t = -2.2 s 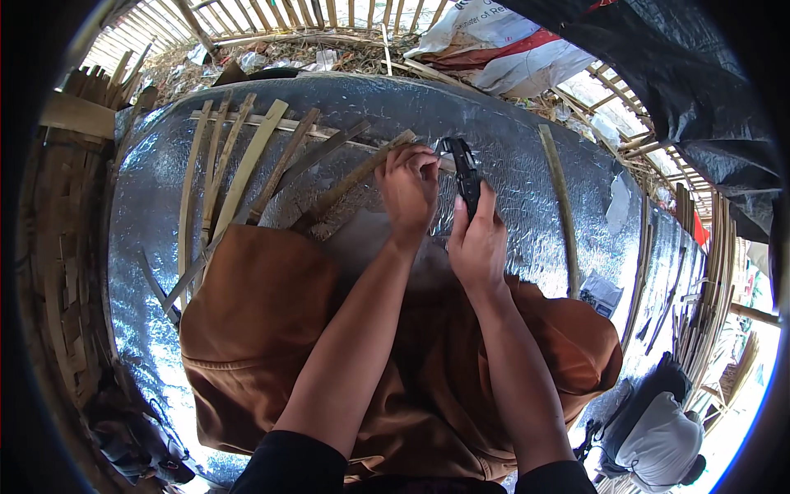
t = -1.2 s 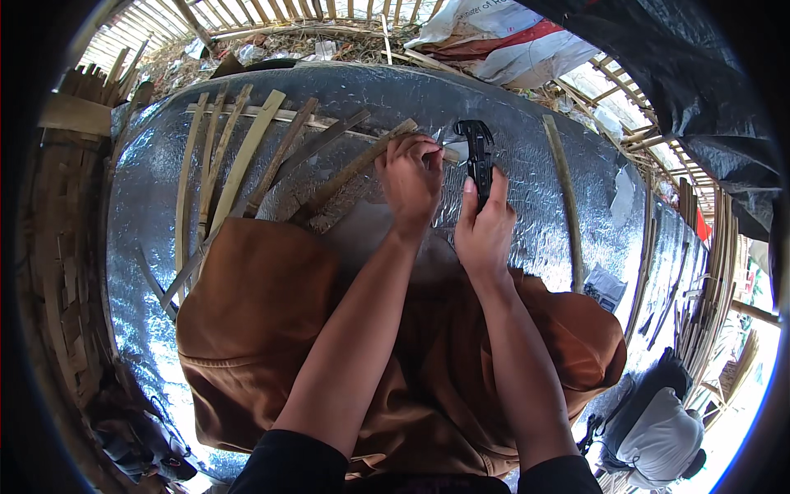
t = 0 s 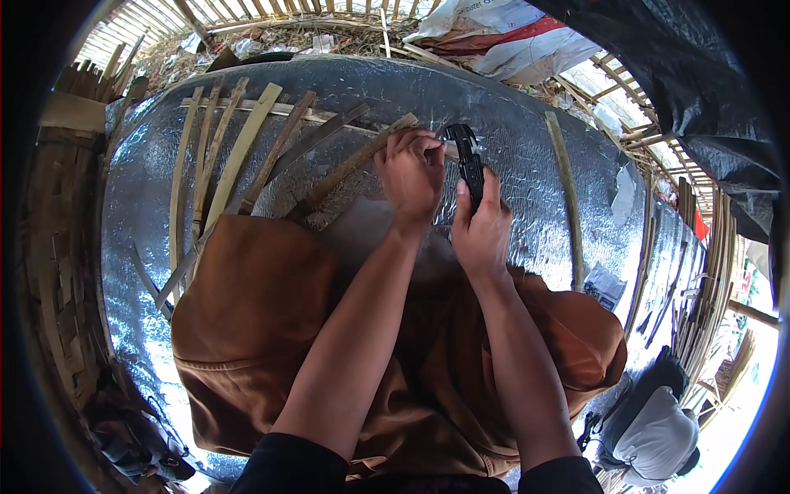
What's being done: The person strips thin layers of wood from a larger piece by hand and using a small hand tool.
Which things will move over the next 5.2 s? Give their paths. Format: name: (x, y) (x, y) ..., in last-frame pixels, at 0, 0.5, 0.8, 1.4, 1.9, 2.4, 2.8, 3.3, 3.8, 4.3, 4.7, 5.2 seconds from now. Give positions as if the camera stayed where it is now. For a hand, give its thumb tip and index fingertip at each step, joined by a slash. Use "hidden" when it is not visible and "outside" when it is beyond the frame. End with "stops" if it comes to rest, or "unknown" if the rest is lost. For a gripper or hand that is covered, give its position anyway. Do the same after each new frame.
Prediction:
black multi-tool hammer: (470, 164) (464, 166) (464, 170) (480, 159) (484, 159) (490, 158) (474, 168) (470, 169) (468, 169) (468, 169) (486, 157) (482, 158)

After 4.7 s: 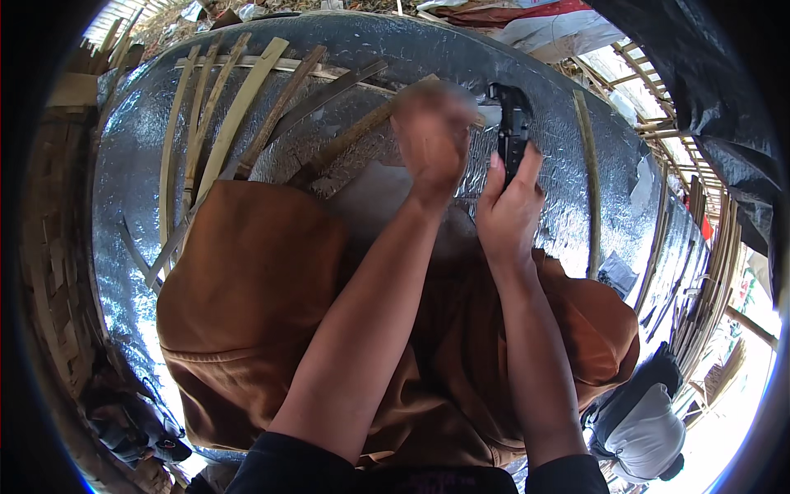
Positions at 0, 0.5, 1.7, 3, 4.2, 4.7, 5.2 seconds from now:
black multi-tool hammer: (513, 128) (509, 128) (514, 128) (503, 125) (501, 130) (497, 131) (488, 135)

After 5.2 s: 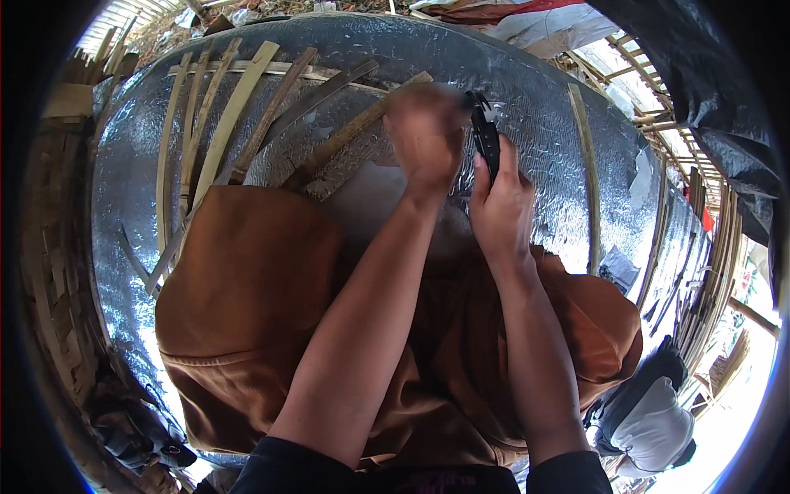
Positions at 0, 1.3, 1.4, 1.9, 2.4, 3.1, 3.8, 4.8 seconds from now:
black multi-tool hammer: (485, 132) (509, 123) (492, 130) (490, 135) (503, 124) (495, 131) (489, 132) (523, 124)
right hand: (485, 159)/(509, 135) (499, 151)/(526, 128) (486, 158)/(509, 134) (483, 158)/(505, 132) (494, 149)/(514, 127) (488, 154)/(503, 132) (487, 158)/(511, 134) (492, 155)/(522, 133)

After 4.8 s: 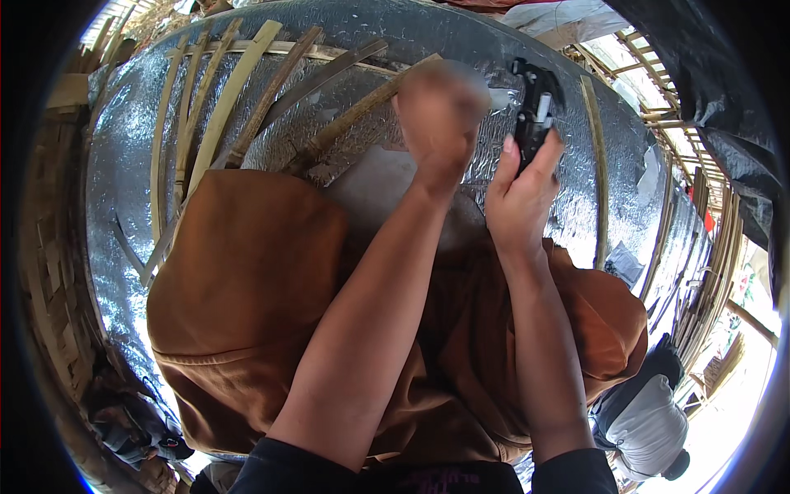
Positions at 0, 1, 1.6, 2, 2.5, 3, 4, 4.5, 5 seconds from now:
black multi-tool hammer: (535, 112) (519, 110) (516, 111) (513, 112) (521, 111) (512, 109) (515, 112) (525, 112) (526, 112)

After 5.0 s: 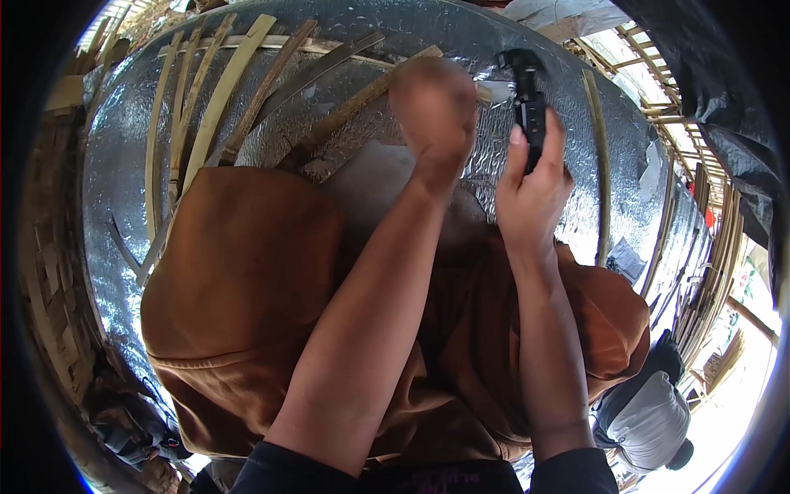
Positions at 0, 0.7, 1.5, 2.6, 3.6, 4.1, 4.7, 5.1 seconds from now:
black multi-tool hammer: (530, 104) (502, 108) (506, 107) (530, 103) (518, 105) (506, 108) (531, 99) (514, 106)
right hand: (511, 133)/(542, 107) (505, 131)/(536, 103) (505, 132)/(530, 106) (511, 132)/(540, 107) (508, 133)/(534, 108) (498, 135)/(522, 108) (506, 129)/(531, 101) (514, 129)/(539, 101)

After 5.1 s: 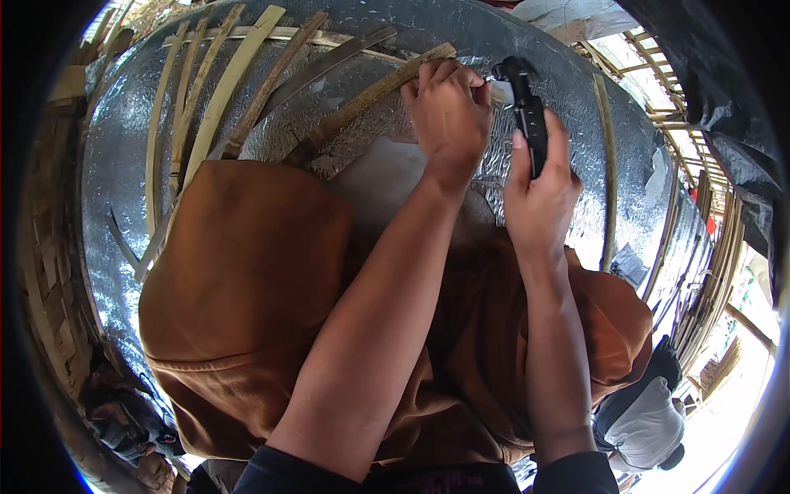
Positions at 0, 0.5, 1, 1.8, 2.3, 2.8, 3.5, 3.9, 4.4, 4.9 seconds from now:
black multi-tool hammer: (528, 109) (529, 111) (527, 109) (563, 109) (531, 108) (527, 110) (559, 100) (521, 101) stops
right hand: (528, 131)/(554, 105) (519, 135)/(549, 106) (517, 133)/(544, 104) (525, 133)/(551, 105) (523, 131)/(548, 104) (518, 133)/(543, 100) (549, 118)/(565, 106) (517, 125)/(533, 98) stops

